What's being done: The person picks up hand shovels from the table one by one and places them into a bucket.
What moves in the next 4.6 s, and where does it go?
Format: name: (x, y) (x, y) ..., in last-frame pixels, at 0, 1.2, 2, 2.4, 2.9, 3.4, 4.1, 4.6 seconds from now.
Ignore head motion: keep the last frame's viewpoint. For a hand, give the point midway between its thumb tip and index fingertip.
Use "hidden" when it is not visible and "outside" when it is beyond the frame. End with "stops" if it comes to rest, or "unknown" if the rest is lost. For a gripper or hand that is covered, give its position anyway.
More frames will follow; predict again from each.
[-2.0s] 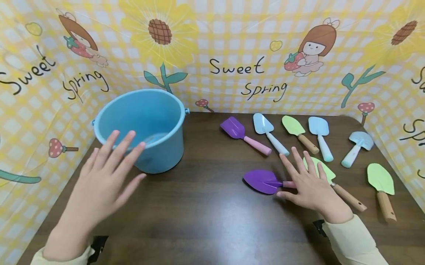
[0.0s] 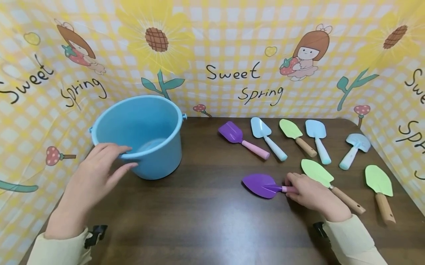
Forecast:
blue plastic bucket: (139, 136) (140, 139) (148, 147) (149, 149) (149, 151) (149, 152) (154, 153) (155, 152)
pointed purple trowel with pink handle: (276, 188) (280, 186) (279, 183) (276, 177) (272, 158) (261, 137) (223, 120) (186, 125)
left hand: (129, 157) (127, 163) (137, 174) (138, 179) (138, 182) (138, 182) (144, 182) (145, 183)
right hand: (277, 190) (282, 193) (278, 189) (276, 184) (273, 167) (264, 148) (231, 126) (194, 129)

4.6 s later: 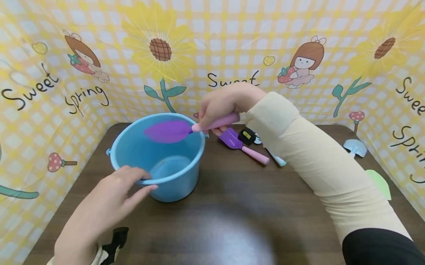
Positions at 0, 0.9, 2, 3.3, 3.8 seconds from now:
pointed purple trowel with pink handle: (191, 129) (166, 146) (177, 155) (180, 158) (180, 158)
right hand: (197, 133) (165, 143) (170, 140) (199, 107) (228, 120)

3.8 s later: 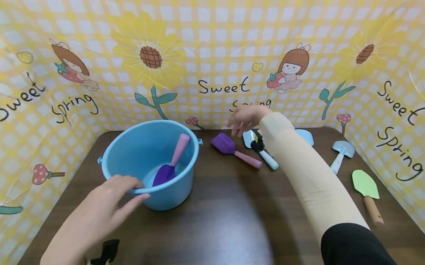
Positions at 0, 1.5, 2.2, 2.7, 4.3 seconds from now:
right hand: (219, 125) (233, 150) (235, 156) (232, 159) (228, 159)

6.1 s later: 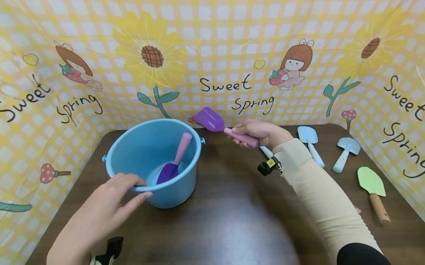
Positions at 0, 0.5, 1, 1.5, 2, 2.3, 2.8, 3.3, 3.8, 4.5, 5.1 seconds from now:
square purple shovel with pink handle: (224, 130) (220, 125) (202, 123) (182, 125) (168, 133) (163, 138) (167, 155) (174, 160) (182, 163) (181, 166) (182, 168)
right hand: (224, 133) (220, 127) (204, 125) (186, 128) (173, 132) (166, 136) (167, 150) (169, 153) (176, 152) (178, 141) (185, 128)

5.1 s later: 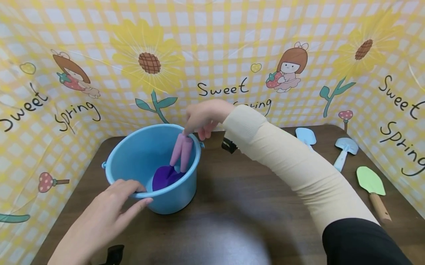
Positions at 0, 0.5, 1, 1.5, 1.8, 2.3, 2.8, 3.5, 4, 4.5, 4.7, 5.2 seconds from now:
right hand: (184, 132) (209, 121) (231, 123) (247, 128) (254, 130) (261, 141) (259, 148) (256, 156) (255, 157) (254, 157) (253, 158) (250, 157)

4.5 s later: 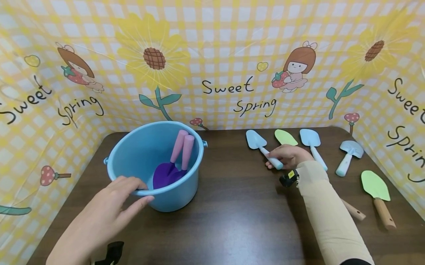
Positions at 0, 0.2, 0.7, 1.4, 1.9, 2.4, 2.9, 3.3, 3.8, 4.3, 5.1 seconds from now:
light blue trowel: (262, 149) (261, 149) (260, 149) (258, 149) (257, 144) (251, 137) (242, 131) (235, 121) (218, 114) (188, 122) (164, 140)
right hand: (258, 158) (256, 158) (253, 157) (252, 156) (251, 150) (247, 144) (242, 137) (236, 129) (222, 121) (197, 125) (172, 135)

